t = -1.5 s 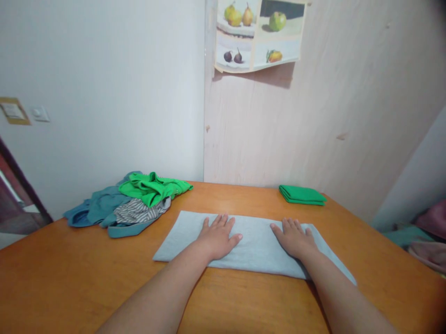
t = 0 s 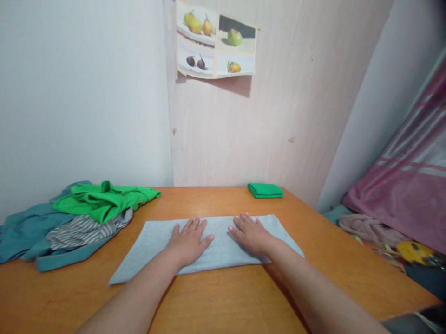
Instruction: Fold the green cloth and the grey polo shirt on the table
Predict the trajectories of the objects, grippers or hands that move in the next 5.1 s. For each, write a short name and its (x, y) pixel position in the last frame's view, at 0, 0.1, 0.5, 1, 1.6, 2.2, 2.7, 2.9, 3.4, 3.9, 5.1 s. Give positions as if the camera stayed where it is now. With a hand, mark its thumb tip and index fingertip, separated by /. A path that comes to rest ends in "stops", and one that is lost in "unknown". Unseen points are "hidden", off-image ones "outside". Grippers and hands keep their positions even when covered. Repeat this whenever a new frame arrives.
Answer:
grey polo shirt: (217, 243) (217, 243) (217, 243) (217, 243) (217, 243) (217, 243) (217, 243) (217, 243) (222, 248) (224, 246) (247, 245)
right hand: (230, 229)/(234, 220) (239, 226)/(244, 217) (260, 234)/(266, 224) (233, 245)/(240, 227) (235, 250)/(240, 231) (237, 252)/(236, 237) (237, 252)/(236, 237) (237, 252)/(236, 236) (235, 250)/(239, 231) (234, 249)/(238, 230) (231, 247)/(237, 229)

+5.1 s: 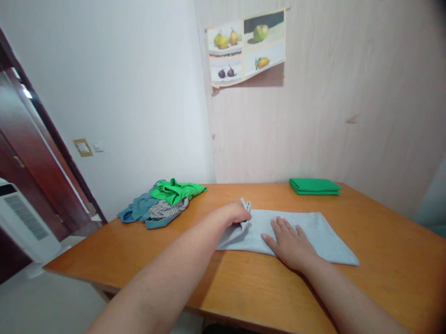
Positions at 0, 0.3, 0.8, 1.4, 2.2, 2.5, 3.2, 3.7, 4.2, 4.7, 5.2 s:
left hand: (247, 222)/(246, 222) (252, 230)/(248, 227) (240, 217)/(236, 220) (227, 246)/(237, 228) (225, 247)/(237, 232) (227, 247)/(235, 232) (227, 246)/(233, 237) (255, 225)/(257, 217) (256, 225)/(257, 217) (245, 217)/(251, 217) (250, 227)/(252, 220)
right hand: (264, 235)/(273, 222) (264, 235)/(273, 221) (265, 236)/(273, 222) (260, 241)/(249, 226) (259, 242)/(250, 233) (253, 250)/(245, 235) (261, 246)/(249, 244) (255, 244)/(250, 244) (257, 245)/(253, 247) (262, 242)/(255, 236) (228, 265)/(227, 261)

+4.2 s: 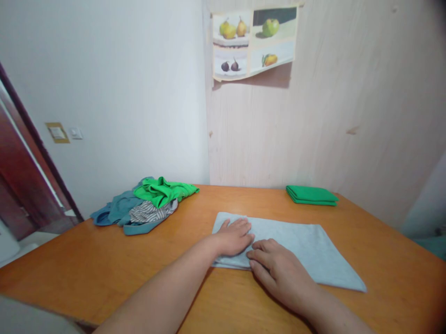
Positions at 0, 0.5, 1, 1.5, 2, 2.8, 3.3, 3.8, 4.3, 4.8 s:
grey polo shirt: (280, 243) (280, 243) (280, 243) (280, 243) (280, 243) (280, 243) (273, 246) (267, 245) (252, 245) (249, 245)
left hand: (253, 236)/(253, 227) (241, 227)/(247, 226) (245, 239)/(247, 230) (246, 242)/(248, 231) (249, 242)/(249, 229) (255, 250)/(250, 227) stops
right hand: (255, 263)/(249, 265) (261, 260)/(253, 251) (220, 288)/(218, 282) (205, 290)/(208, 266) (209, 299)/(212, 289) (342, 242)/(349, 257) (321, 246)/(335, 257) (313, 233)/(309, 227) (271, 237)/(267, 229) (266, 221)/(266, 225)

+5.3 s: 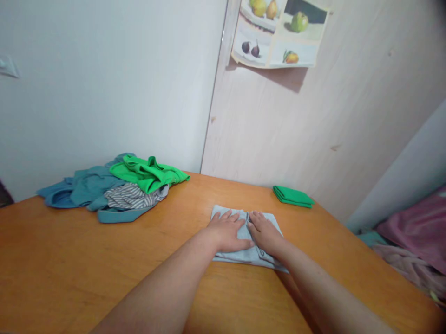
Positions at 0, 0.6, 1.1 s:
right hand: (250, 224)/(249, 214) (248, 225)/(248, 215) (262, 224)/(258, 219)

